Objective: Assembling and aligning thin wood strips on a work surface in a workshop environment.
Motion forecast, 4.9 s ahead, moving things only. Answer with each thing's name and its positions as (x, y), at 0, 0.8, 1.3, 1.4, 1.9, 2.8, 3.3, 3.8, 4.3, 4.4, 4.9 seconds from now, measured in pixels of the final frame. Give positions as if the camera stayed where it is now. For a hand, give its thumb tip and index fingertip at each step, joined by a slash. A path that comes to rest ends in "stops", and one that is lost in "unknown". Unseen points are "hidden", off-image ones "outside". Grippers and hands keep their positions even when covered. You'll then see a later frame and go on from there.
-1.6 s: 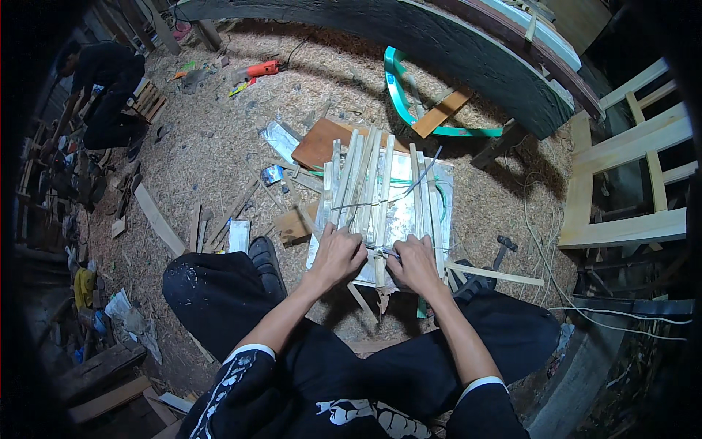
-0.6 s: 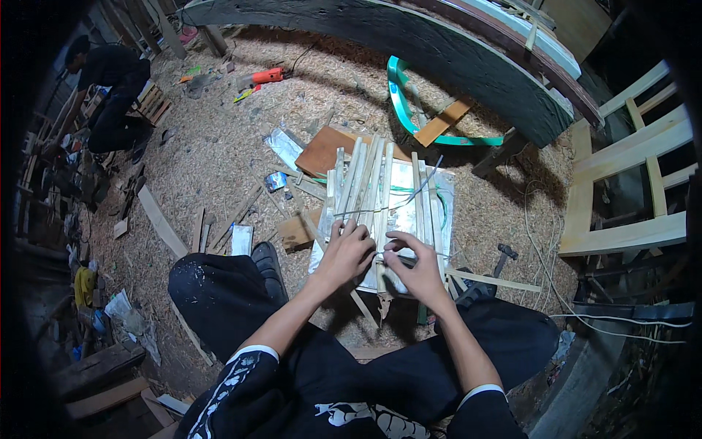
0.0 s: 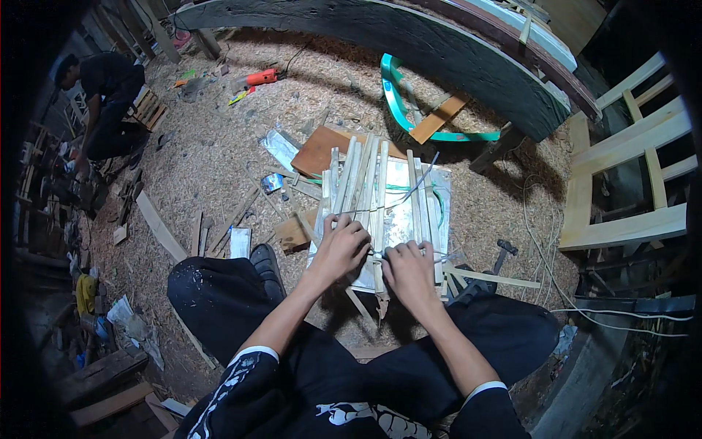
left hand: (367, 247)/(365, 241) (368, 233)/(366, 231) (366, 235)/(362, 226) (367, 242)/(362, 233) (372, 266)/(373, 252) (369, 261)/(368, 253) (368, 259)/(368, 251) (368, 261)/(369, 250) (366, 263)/(369, 248) (365, 262)/(369, 248) (370, 253)/(370, 241)

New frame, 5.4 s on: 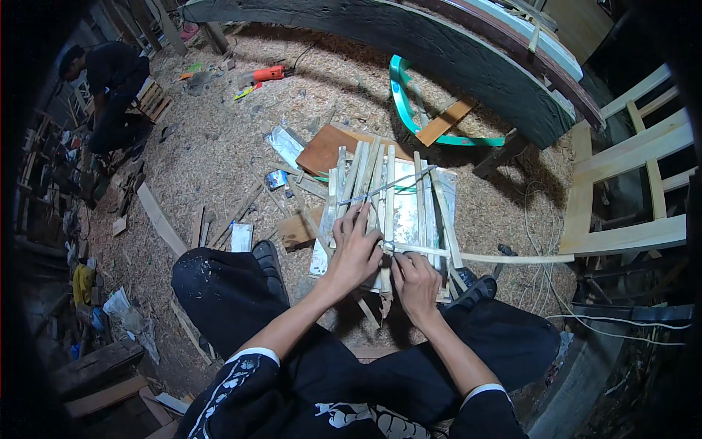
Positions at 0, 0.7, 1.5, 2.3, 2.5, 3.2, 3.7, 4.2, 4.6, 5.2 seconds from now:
left hand: (379, 248)/(378, 237) (383, 250)/(382, 236) (378, 242)/(379, 232) (381, 236)/(379, 227) (381, 236)/(377, 225) (375, 229)/(374, 223) (378, 228)/(377, 225) (379, 233)/(378, 230) (379, 235)/(380, 230) (383, 232)/(387, 226)
right hand: (395, 263)/(398, 256) (387, 251)/(388, 237) (390, 238)/(381, 233) (391, 239)/(384, 235) (389, 240)/(383, 236) (390, 244)/(384, 241) (402, 246)/(397, 251) (415, 255)/(406, 265) (421, 257)/(412, 257) (415, 242)/(408, 240)

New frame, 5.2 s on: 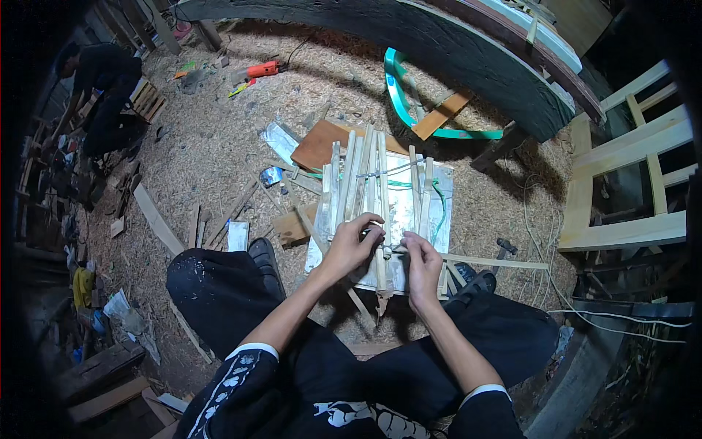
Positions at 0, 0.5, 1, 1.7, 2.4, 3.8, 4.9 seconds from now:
left hand: (378, 229)/(382, 223) (379, 230)/(387, 223) (376, 234)/(383, 225) (391, 234)/(395, 212) (387, 250)/(391, 226) (380, 237)/(380, 222) (361, 229)/(362, 211)
right hand: (411, 239)/(404, 236) (397, 233)/(392, 239) (391, 240)/(389, 247) (389, 245)/(385, 242) (397, 240)/(395, 237) (391, 258)/(385, 247) (406, 280)/(405, 273)

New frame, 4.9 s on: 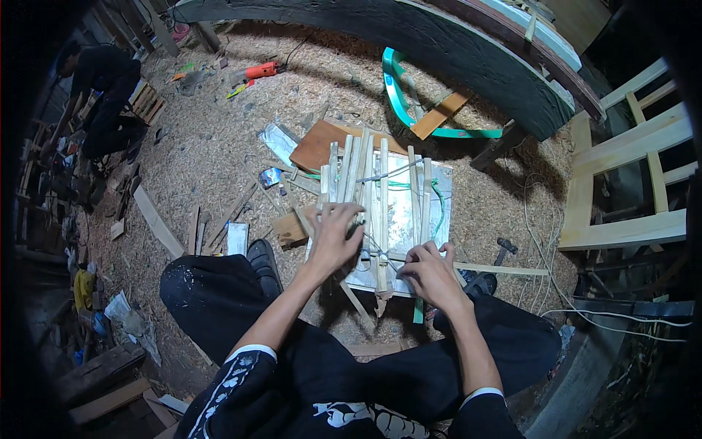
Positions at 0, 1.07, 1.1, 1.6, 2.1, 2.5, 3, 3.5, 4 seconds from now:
left hand: (359, 229)/(360, 211) (373, 252)/(367, 249) (374, 252)/(368, 250) (374, 255)/(368, 253) (371, 251)/(366, 248) (365, 250)/(363, 243) (363, 251)/(362, 245) (356, 259)/(363, 217) (357, 259)/(366, 221)
right hand: (405, 280)/(404, 273) (392, 260)/(397, 259) (392, 260)/(397, 259) (388, 261)/(395, 262) (397, 255)/(404, 254) (391, 265)/(395, 258) (392, 260)/(391, 247) stops

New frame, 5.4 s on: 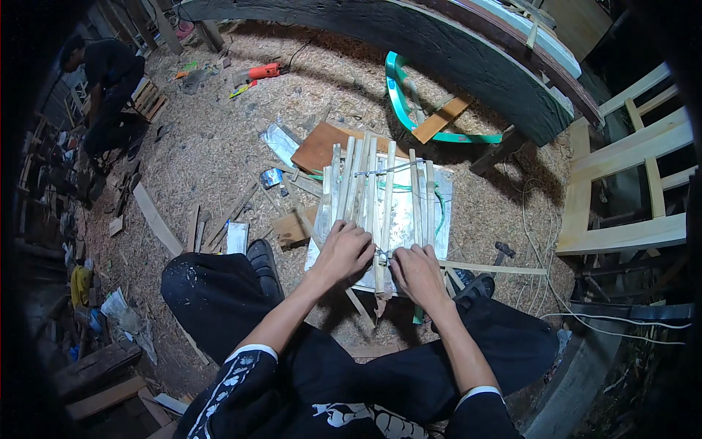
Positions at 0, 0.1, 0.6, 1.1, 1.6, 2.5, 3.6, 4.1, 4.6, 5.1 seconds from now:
left hand: (374, 246)/(366, 245) (374, 247)/(366, 247) (374, 251)/(369, 249) (376, 243)/(371, 242) (373, 241)/(370, 247) (379, 247)/(373, 251) (379, 246)/(372, 251) (378, 242)/(371, 247) (379, 244)/(379, 239) (385, 248)/(385, 242)
right hand: (395, 263)/(400, 260) (396, 266)/(402, 265) (394, 274)/(401, 271) (400, 253)/(404, 253) (394, 234)/(392, 239) (393, 247)/(395, 249) (394, 247)/(393, 246) (392, 249)/(394, 250) (394, 244)/(395, 241) (391, 242)/(388, 236)

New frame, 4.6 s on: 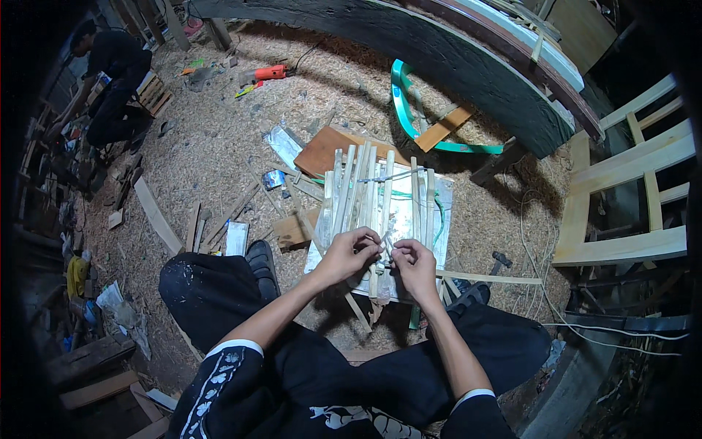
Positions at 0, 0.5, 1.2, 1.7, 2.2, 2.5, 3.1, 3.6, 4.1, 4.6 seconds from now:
thin grey tying cord: (385, 251) (387, 254) (388, 253) (388, 254) (382, 253) (380, 257) (381, 263) stops
left hand: (380, 249)/(380, 244) (385, 253)/(385, 248) (381, 249)/(381, 225) (381, 251)/(385, 230) (382, 247)/(383, 237) (370, 242)/(368, 236) (357, 240)/(360, 223) (377, 264)/(376, 257) (375, 267)/(367, 265) (374, 266)/(365, 264)
right hand: (394, 250)/(395, 248) (391, 248)/(388, 242) (392, 248)/(389, 245) (396, 258)/(392, 249) (388, 263)/(385, 253) (400, 268)/(398, 260) (407, 284)/(407, 278) (394, 272)/(399, 269) stops

